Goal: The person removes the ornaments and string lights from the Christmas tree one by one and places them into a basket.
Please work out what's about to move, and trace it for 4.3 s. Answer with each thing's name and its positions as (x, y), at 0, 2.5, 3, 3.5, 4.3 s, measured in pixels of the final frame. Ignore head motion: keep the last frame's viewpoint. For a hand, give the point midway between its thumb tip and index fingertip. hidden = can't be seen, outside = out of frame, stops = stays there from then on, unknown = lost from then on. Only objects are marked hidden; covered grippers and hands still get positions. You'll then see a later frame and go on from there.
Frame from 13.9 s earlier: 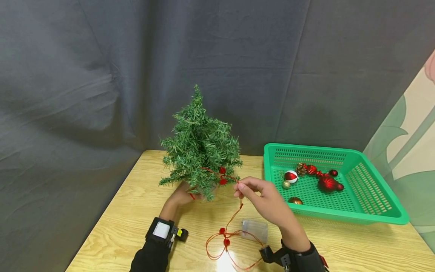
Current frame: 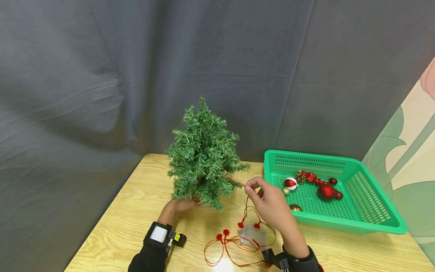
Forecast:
right hand: (249, 189) (242, 189) (243, 192) (244, 193) (243, 202)

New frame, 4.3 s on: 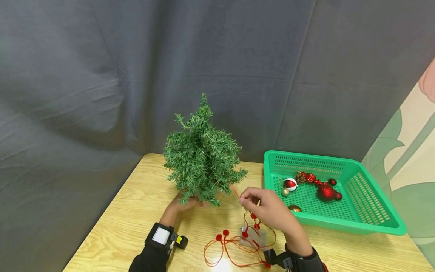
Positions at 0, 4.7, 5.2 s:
red string lights with battery box: (243, 240) (232, 247) (236, 241)
right hand: (244, 203) (207, 227) (234, 219)

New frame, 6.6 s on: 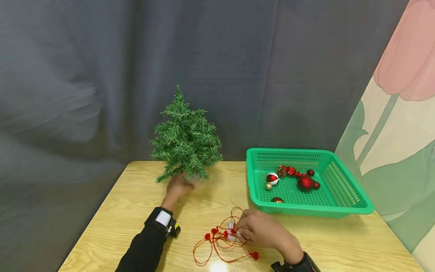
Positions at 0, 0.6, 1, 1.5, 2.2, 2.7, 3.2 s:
red string lights with battery box: (224, 238) (220, 238) (224, 237) (226, 241) (229, 206) (226, 185) (216, 196)
left hand: (195, 181) (195, 193) (230, 223) (235, 236) (231, 202) (221, 187) (226, 187)
right hand: (242, 233) (232, 237) (233, 243) (230, 242) (236, 199) (236, 175) (225, 192)

